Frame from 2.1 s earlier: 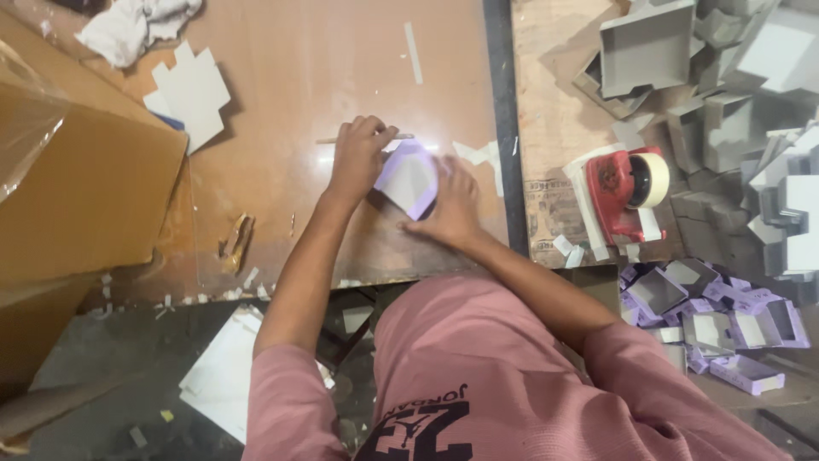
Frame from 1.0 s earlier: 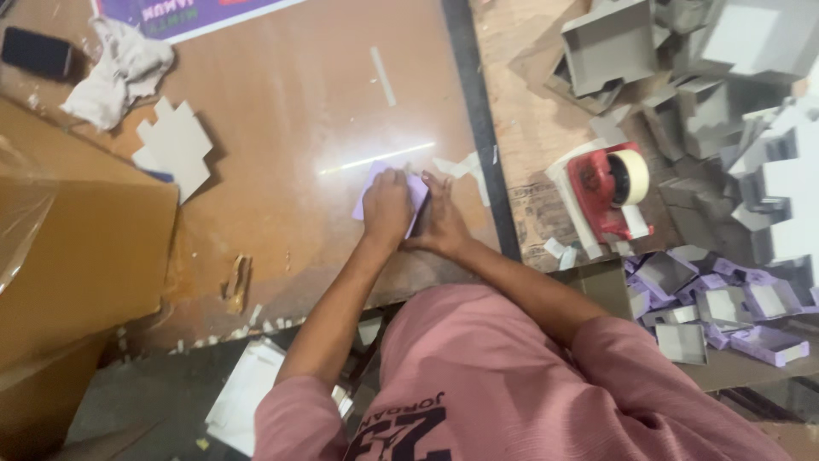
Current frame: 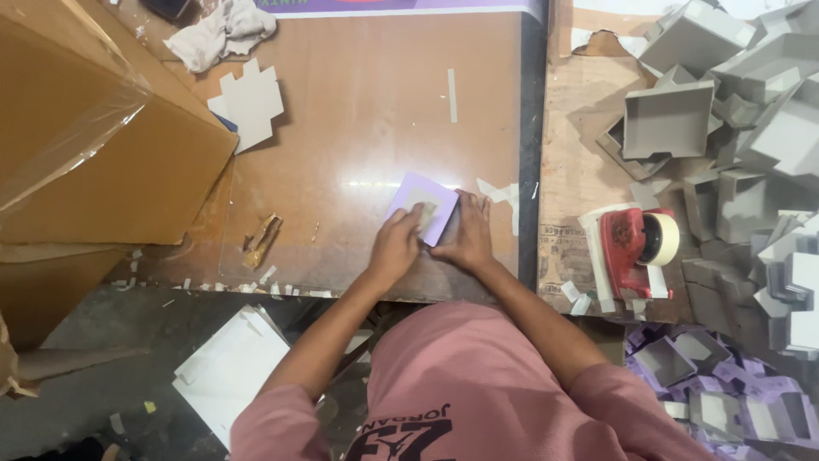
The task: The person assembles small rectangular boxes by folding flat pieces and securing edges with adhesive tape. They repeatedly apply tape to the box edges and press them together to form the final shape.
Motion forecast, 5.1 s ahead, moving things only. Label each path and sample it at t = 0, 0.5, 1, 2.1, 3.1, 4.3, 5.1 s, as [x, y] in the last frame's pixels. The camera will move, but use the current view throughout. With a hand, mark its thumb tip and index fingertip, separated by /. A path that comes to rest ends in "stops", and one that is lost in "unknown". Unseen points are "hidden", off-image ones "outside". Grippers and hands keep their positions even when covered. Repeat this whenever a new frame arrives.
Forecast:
small purple cardboard box: [424, 209] [427, 209] [421, 203] [432, 206] [436, 206] [419, 196] [433, 195]
flat wooden creasing stick: [416, 218] [403, 176] hidden [384, 199] [397, 194] [428, 207] [393, 179]
left hand: [415, 232]/[425, 207] [401, 191]/[405, 171] [436, 224]/[444, 200] [420, 189]/[421, 167] [418, 187]/[420, 164] [447, 216]/[458, 198] [416, 194]/[430, 185]
right hand: [428, 250]/[459, 191] [432, 250]/[457, 192] [434, 239]/[457, 191] [427, 243]/[458, 188] [431, 245]/[464, 186] [433, 238]/[474, 179] [437, 239]/[473, 179]

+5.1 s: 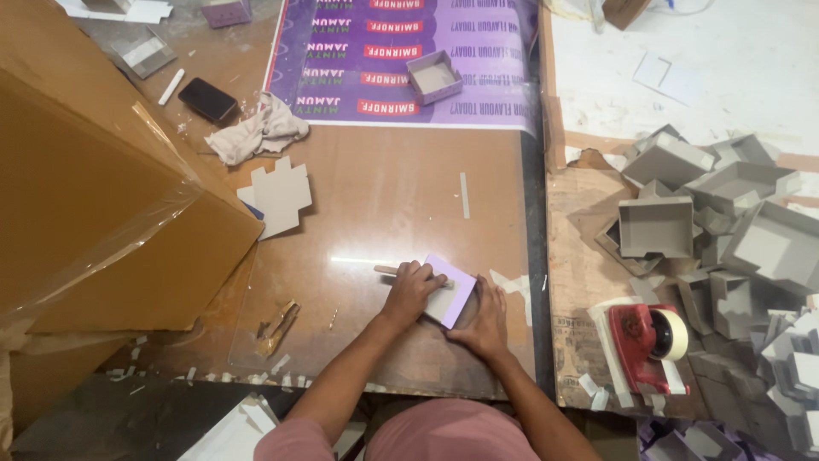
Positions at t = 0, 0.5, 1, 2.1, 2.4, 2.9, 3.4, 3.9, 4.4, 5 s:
small purple cardboard box: [445, 291] [444, 290] [445, 288] [469, 303] [449, 305] [453, 297] [441, 308] [447, 305] [443, 301] outside
flat wooden creasing stick: [409, 275] [420, 302] [431, 331] [401, 295] [404, 289] [449, 325] [360, 289] stops
left hand: [430, 290]/[444, 282] [428, 290]/[430, 277] [426, 339]/[436, 321] [404, 308]/[405, 285] [413, 303]/[424, 283] [436, 333]/[455, 316] [408, 318]/[416, 300] [420, 333]/[423, 334] [429, 338]/[427, 335] [419, 312]/[412, 288]
right hand: [446, 333]/[481, 277] [445, 332]/[479, 278] [452, 322]/[487, 277] [433, 331]/[439, 319] [449, 329]/[445, 325] [462, 325]/[456, 318] [459, 347]/[450, 337] [448, 343]/[445, 330] [458, 335]/[451, 333] outside

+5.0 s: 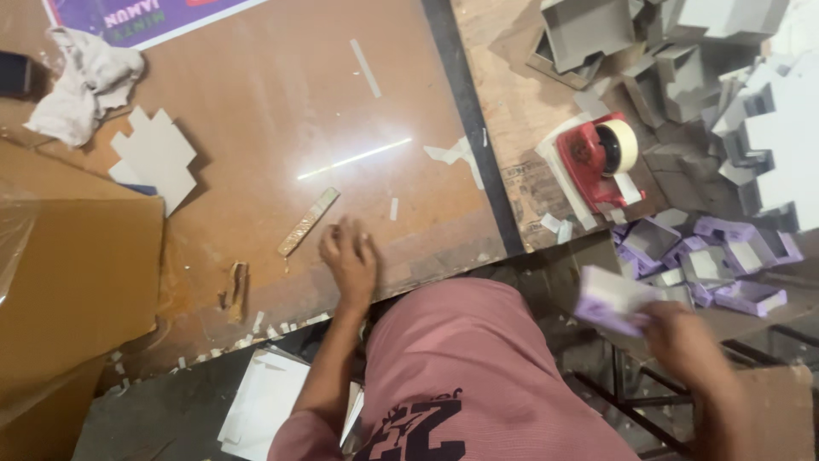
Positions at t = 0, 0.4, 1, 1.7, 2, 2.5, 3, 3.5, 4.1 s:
small purple cardboard box: [617, 302] [652, 227] hidden hidden hidden hidden hidden hidden hidden
small purple cardboard box: hidden hidden hidden [389, 207] [396, 226] [391, 235] [395, 224] [391, 221] [385, 221]
flat wooden creasing stick: [308, 222] [306, 230] [327, 256] [322, 221] [358, 230] [348, 226] [370, 265] [366, 250] [354, 235]
left hand: [366, 238]/[347, 218] [315, 221]/[296, 211] [329, 236]/[310, 225] [323, 206]/[313, 206] [376, 224]/[373, 210] [376, 236]/[368, 210] [374, 269]/[376, 259] [380, 254]/[373, 248] [369, 244]/[362, 237]
right hand: [643, 322]/[637, 310] [546, 293]/[539, 268] unknown

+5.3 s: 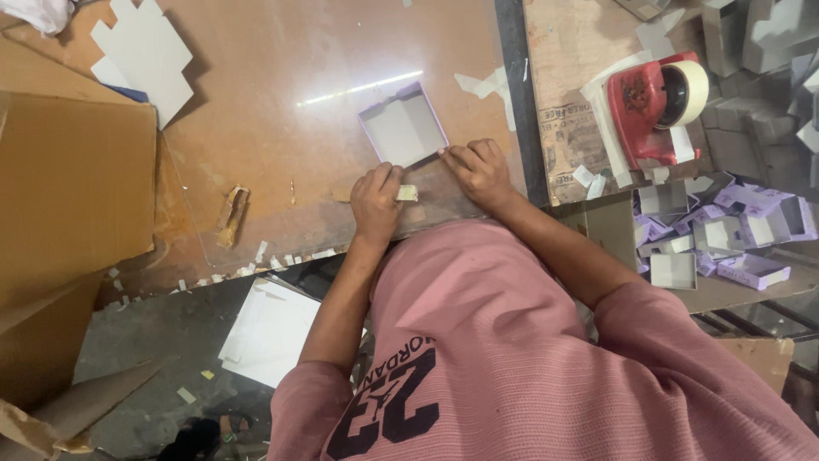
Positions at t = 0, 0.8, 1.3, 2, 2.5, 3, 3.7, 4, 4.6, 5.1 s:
small purple cardboard box: [403, 128] [398, 123] [391, 116] [404, 146] [405, 142] [411, 150] [413, 135] [414, 129] [413, 142] [405, 144]
flat wooden creasing stick: [380, 193] [381, 189] [327, 166] [420, 169] [368, 120] [379, 146] [421, 171] [403, 123] [369, 104] [406, 151]
left hand: [400, 188]/[399, 169] [399, 182]/[397, 163] [335, 171]/[322, 153] [410, 177]/[421, 140] [370, 138]/[367, 133] [385, 156]/[376, 126] [401, 182]/[424, 155] [396, 150]/[414, 121] [374, 133]/[389, 106] [404, 162]/[406, 130]
right hand: [451, 165]/[442, 149] [442, 155]/[430, 140] [391, 168]/[397, 164] [436, 161]/[433, 169] [435, 166]/[433, 174] [429, 179]/[421, 175] [427, 174]/[415, 157] [429, 168]/[416, 158] [428, 179]/[417, 170] [423, 183]/[416, 165]

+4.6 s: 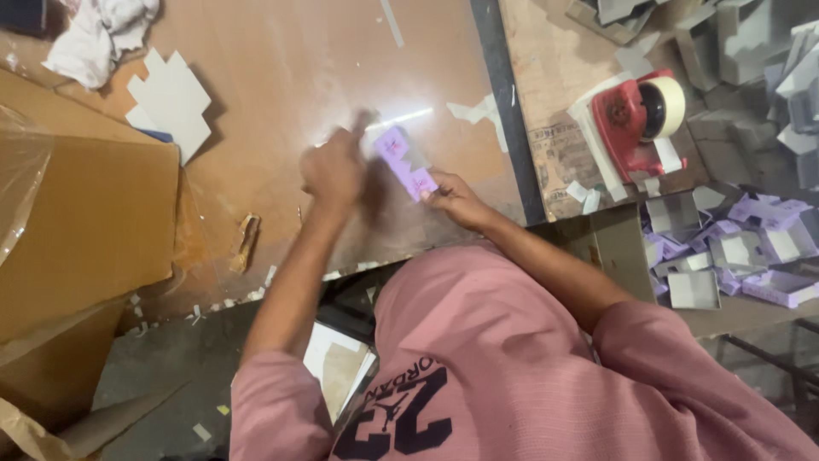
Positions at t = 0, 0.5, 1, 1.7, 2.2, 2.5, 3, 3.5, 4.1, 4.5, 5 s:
small purple cardboard box: [406, 163] [398, 165] [387, 150] [402, 159] [402, 147] [399, 165] [405, 159] [403, 165] [392, 167] [396, 166] [412, 165]
flat wooden creasing stick: [361, 128] [390, 171] [394, 184] [360, 149] [385, 168] [344, 139] [395, 182] [386, 175] [330, 149] [325, 161] [325, 161]
left hand: [366, 154]/[379, 129] [393, 179]/[394, 149] [393, 193]/[400, 163] [372, 178]/[374, 145] [380, 168]/[386, 138] [351, 143]/[345, 121] [398, 184]/[400, 163] [388, 180]/[387, 154] [332, 154]/[325, 141] [359, 187]/[368, 175] [384, 204]/[386, 188]
right hand: [420, 197]/[410, 188] [416, 201]/[410, 184] [420, 177]/[418, 178] [424, 177]/[424, 181] [427, 171]/[423, 175] [426, 180]/[424, 181] [424, 186]/[416, 179] [425, 181]/[412, 181] [424, 189]/[412, 185] [426, 199]/[419, 195] [438, 201]/[439, 189]

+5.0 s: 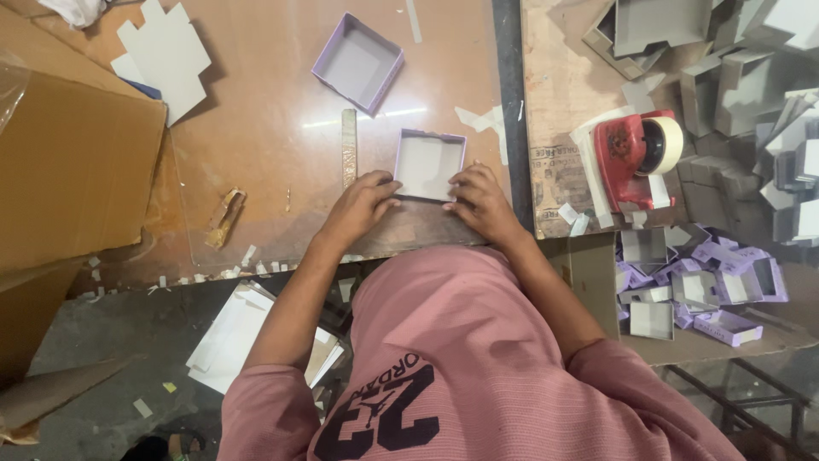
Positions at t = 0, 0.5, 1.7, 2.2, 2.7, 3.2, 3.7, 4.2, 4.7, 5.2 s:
small purple cardboard box: [429, 166] [430, 166] [430, 165] [433, 153] [425, 153] [436, 164] [436, 150] [418, 169] [442, 161] [445, 170]
flat wooden creasing stick: [349, 149] [349, 149] [349, 149] [355, 143] [353, 140] [418, 138] [464, 180] [404, 146] [460, 201] [447, 148]
left hand: [394, 201]/[398, 186] [402, 191]/[401, 191] [405, 194]/[396, 190] [381, 183]/[368, 161] [352, 163]/[340, 149] [398, 160]/[411, 130] [427, 181]/[440, 160] [394, 162]/[394, 135] [429, 210]/[450, 185] [423, 173]/[436, 146]
right hand: [448, 207]/[450, 195] [450, 194]/[470, 174] [448, 194]/[462, 174] [441, 175]/[468, 154] [429, 186]/[432, 187] [453, 177]/[441, 179] [456, 176]/[445, 177] [441, 211]/[432, 206] [450, 203]/[442, 200] [455, 197]/[445, 194]

